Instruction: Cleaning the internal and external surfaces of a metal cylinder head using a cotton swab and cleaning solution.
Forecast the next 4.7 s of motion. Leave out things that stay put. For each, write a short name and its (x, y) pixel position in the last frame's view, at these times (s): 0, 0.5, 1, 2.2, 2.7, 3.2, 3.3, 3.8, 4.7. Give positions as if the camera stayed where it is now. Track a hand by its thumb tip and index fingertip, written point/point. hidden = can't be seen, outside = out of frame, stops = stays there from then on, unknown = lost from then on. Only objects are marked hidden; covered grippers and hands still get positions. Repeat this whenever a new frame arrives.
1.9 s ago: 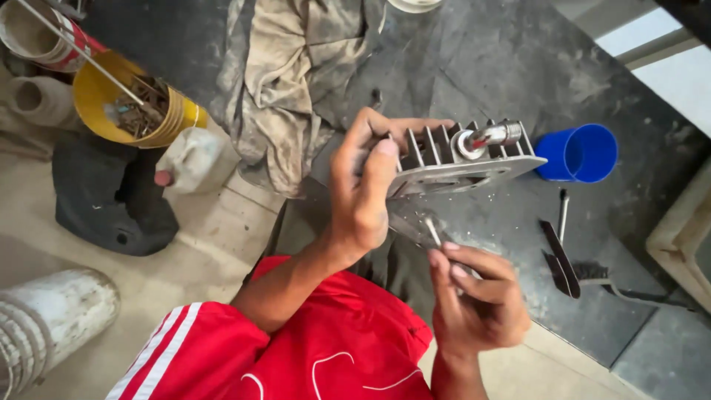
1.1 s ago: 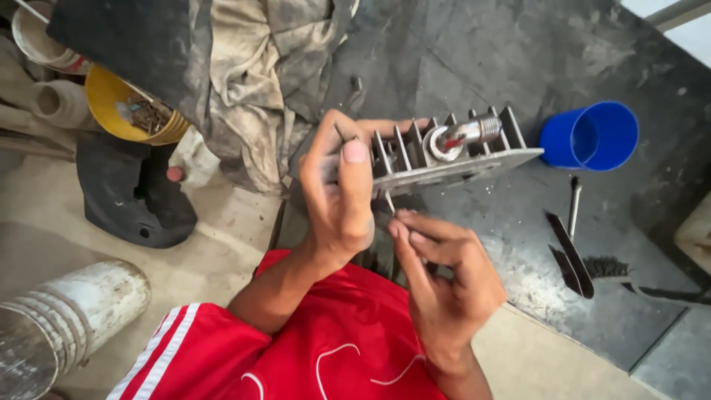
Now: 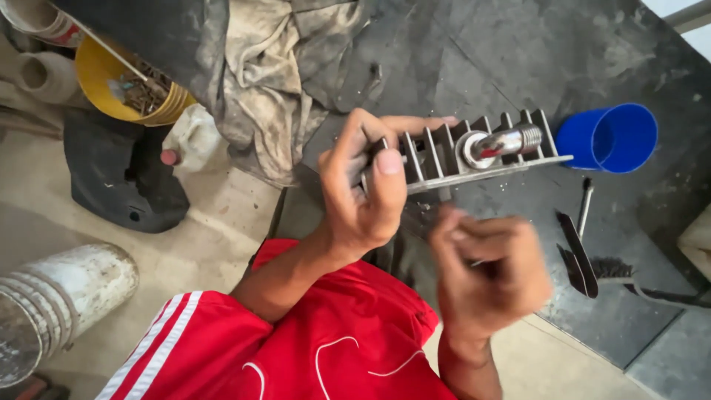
cotton swab: (447, 202) (443, 202) (431, 205) (489, 217) (461, 196) (461, 195) (461, 194) (477, 195) hidden
left hand: (396, 152)/(392, 160) (405, 164)/(392, 165) (404, 165)/(392, 166) (400, 159)/(393, 164) (393, 154)/(395, 157) (394, 156)/(394, 160) (394, 159)/(393, 163) stops
right hand: (437, 210)/(450, 248) (437, 194)/(450, 242) (435, 201)/(451, 250) (491, 224)/(509, 265) (463, 197)/(468, 212) (458, 201)/(466, 222) (452, 203)/(462, 222) (467, 203)/(477, 221) (465, 203)/(470, 214)

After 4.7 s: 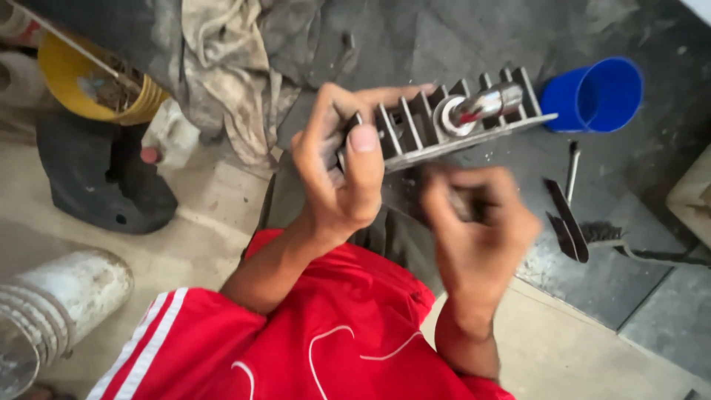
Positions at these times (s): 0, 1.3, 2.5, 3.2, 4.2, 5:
cotton swab: hidden (418, 178) (458, 165) (454, 159) (466, 153) (455, 168)
right hand: (451, 174)/(457, 184) (426, 184)/(427, 200) (473, 169)/(451, 191) (457, 168)/(440, 190) (479, 163)/(455, 185) (474, 166)/(450, 184)

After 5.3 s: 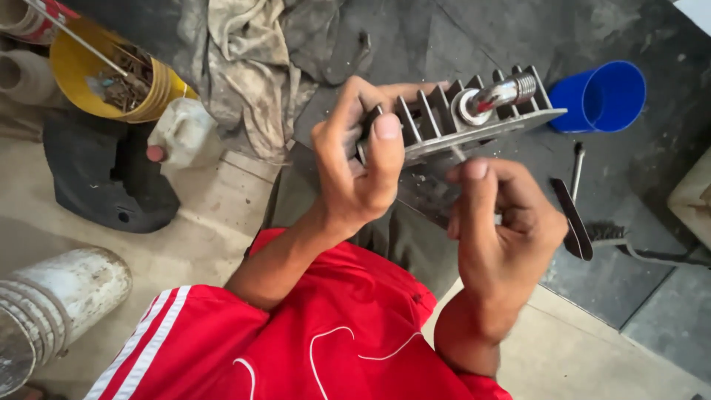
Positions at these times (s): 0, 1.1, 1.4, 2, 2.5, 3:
finned metal cylinder head: (460, 120) (459, 129) (462, 130) (465, 112) (458, 124) (539, 88)
cotton swab: (462, 158) (494, 161) (486, 156) (551, 190) (534, 155) (483, 177)
left hand: (394, 120)/(391, 129) (394, 125)/(390, 136) (393, 124)/(396, 132) (378, 86)/(386, 87) (424, 136)/(384, 49) (550, 77)/outside
right hand: (484, 160)/(457, 179) (510, 172)/(476, 180) (505, 166)/(490, 181) (547, 194)/(504, 203) (524, 164)/(491, 177) (487, 190)/(459, 197)

